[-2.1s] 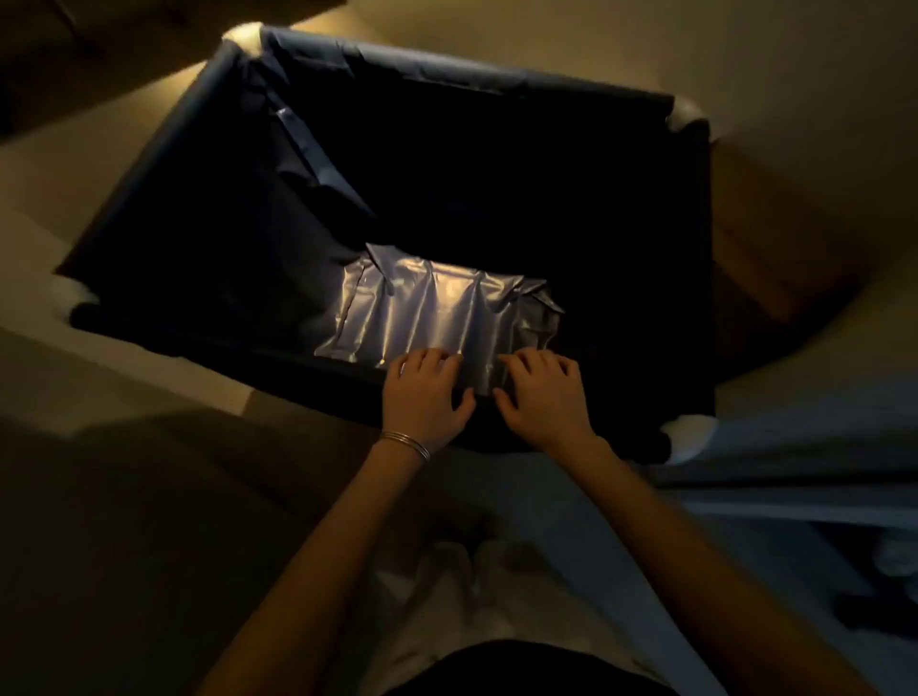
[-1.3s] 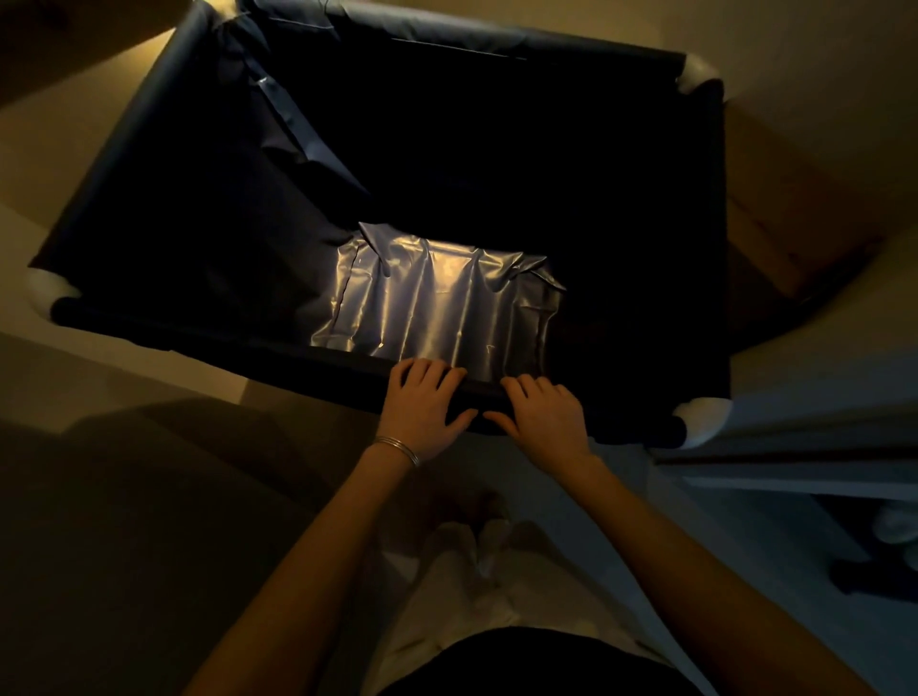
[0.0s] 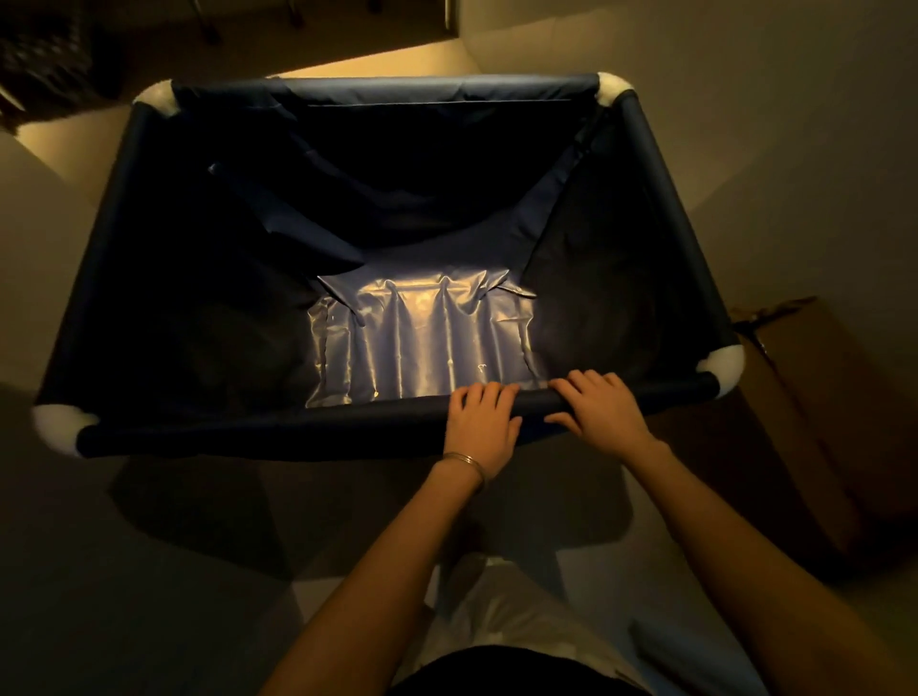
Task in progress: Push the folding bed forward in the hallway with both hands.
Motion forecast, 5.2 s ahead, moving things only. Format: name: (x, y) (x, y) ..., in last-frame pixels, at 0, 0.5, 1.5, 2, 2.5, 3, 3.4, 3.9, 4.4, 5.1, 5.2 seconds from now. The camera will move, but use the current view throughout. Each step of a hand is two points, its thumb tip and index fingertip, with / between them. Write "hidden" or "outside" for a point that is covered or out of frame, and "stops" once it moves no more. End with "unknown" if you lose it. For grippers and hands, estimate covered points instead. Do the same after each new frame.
navy fabric folding bed (cart) with white corners and shiny empty bottom: (394, 258) (417, 218) (374, 173) (406, 124) (416, 72) (384, 28) (359, 11) (355, 9) (356, 18) (390, 87) (402, 101)
left hand: (518, 415)/(512, 386) (432, 371)/(429, 336) (381, 371)/(359, 362) (467, 301)/(442, 305) (458, 248)/(445, 239) (331, 166)/(329, 163) (321, 150)/(316, 149) (353, 157)/(334, 160) (417, 153)/(394, 155) (497, 210)/(474, 215) (513, 225)/(489, 230)
right hand: (550, 412)/(563, 393) (537, 336)/(544, 304) (439, 348)/(426, 317) (507, 273)/(486, 249) (541, 215)/(512, 183) (376, 177)/(390, 163) (351, 152)/(378, 158) (373, 144)/(397, 157) (442, 151)/(440, 138) (520, 194)/(513, 186) (536, 205)/(528, 200)

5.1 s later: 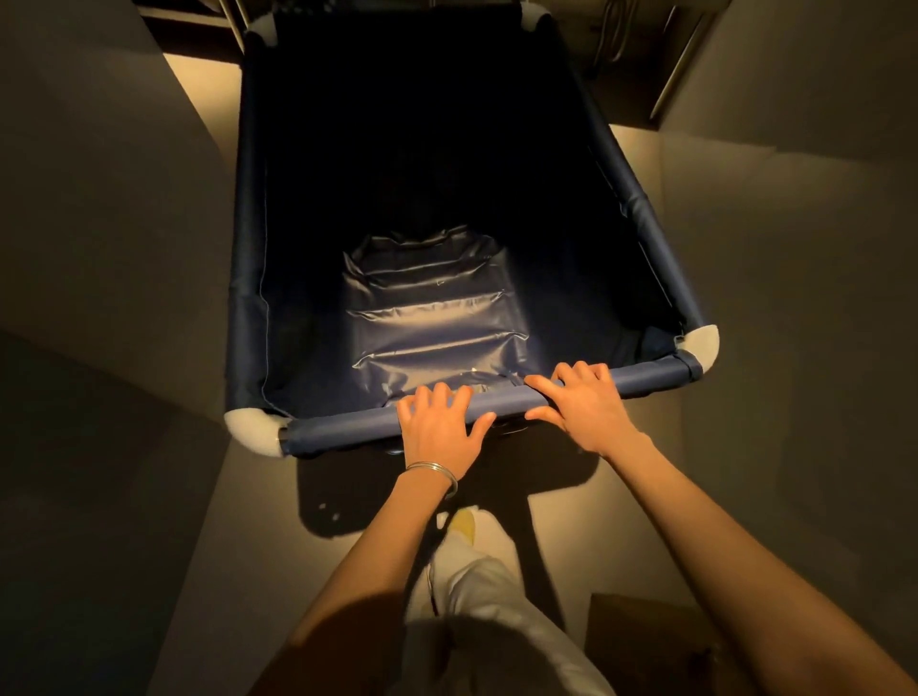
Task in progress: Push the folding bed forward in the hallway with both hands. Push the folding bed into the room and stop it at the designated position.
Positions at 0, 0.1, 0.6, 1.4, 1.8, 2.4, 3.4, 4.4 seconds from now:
navy fabric folding bed (cart) with white corners and shiny empty bottom: (438, 222) (438, 246) (468, 300) (492, 139) (489, 63) outside outside (531, 11)
left hand: (488, 410)/(465, 396) (495, 441)/(471, 424) (502, 514)/(477, 492) (489, 299)/(463, 286) (490, 205)/(465, 200) (491, 116)/(465, 119) (523, 66)/(498, 77) (617, 111)/(585, 133)
right hand: (527, 406)/(536, 381) (533, 434)/(544, 409) (547, 514)/(571, 483) (517, 306)/(542, 298) (517, 212)/(537, 204) (513, 120)/(533, 121) (536, 55)/(542, 65) (626, 119)/(626, 118)

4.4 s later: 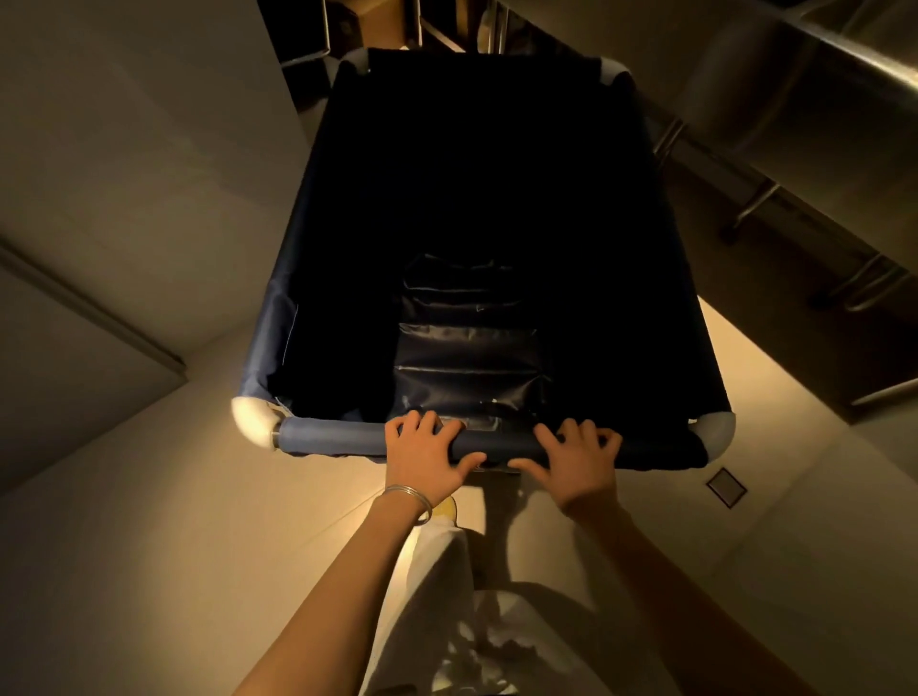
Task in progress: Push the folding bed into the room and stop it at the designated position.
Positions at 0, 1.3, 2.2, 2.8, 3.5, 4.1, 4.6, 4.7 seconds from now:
navy fabric folding bed (cart) with white corners and shiny empty bottom: (480, 258) (511, 69) (471, 20) (522, 46) (568, 86) (524, 47) (464, 2) outside
left hand: (482, 448)/(458, 431) (518, 186)/(493, 194) (530, 115)/(504, 125) (583, 141)/(548, 157) (633, 195)/(598, 211) (581, 146)/(547, 163) (521, 89)/(492, 111) (512, 81)/(485, 103)
right hand: (516, 458)/(548, 450) (539, 205)/(563, 204) (547, 117)/(546, 108) (593, 148)/(589, 137) (646, 194)/(637, 182) (594, 147)/(588, 137) (533, 96)/(531, 89) (524, 89)/(522, 83)

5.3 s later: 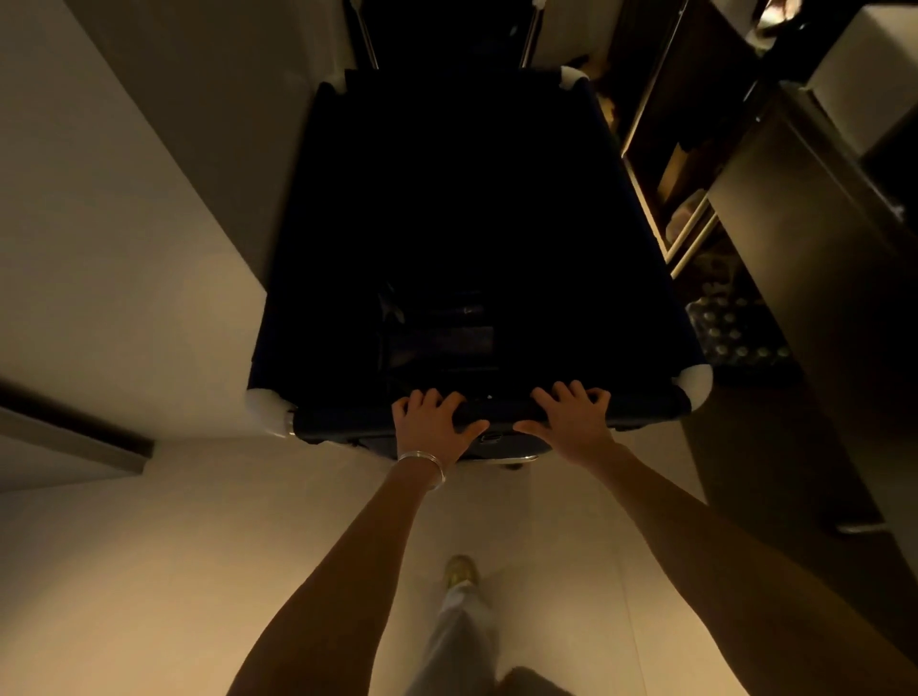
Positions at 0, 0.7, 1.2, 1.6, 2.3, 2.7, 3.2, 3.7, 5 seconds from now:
navy fabric folding bed (cart) with white corners and shiny empty bottom: (466, 258) (458, 147) (457, 95) (447, 85) (443, 88) (440, 90) (447, 88) (484, 92) (477, 87)
left hand: (481, 421)/(456, 400) (471, 269)/(447, 266) (465, 196)/(444, 207) (461, 191)/(441, 207) (454, 199)/(429, 196) (454, 195)/(429, 191) (457, 196)/(442, 184) (504, 209)/(487, 184) (511, 199)/(509, 182)
right hand: (515, 421)/(534, 393) (492, 268)/(511, 257) (486, 212)/(501, 201) (480, 192)/(498, 190) (480, 195)/(501, 212) (476, 202)/(491, 186) (520, 196)/(523, 179) (592, 198)/(590, 179) (543, 173)/(551, 193)

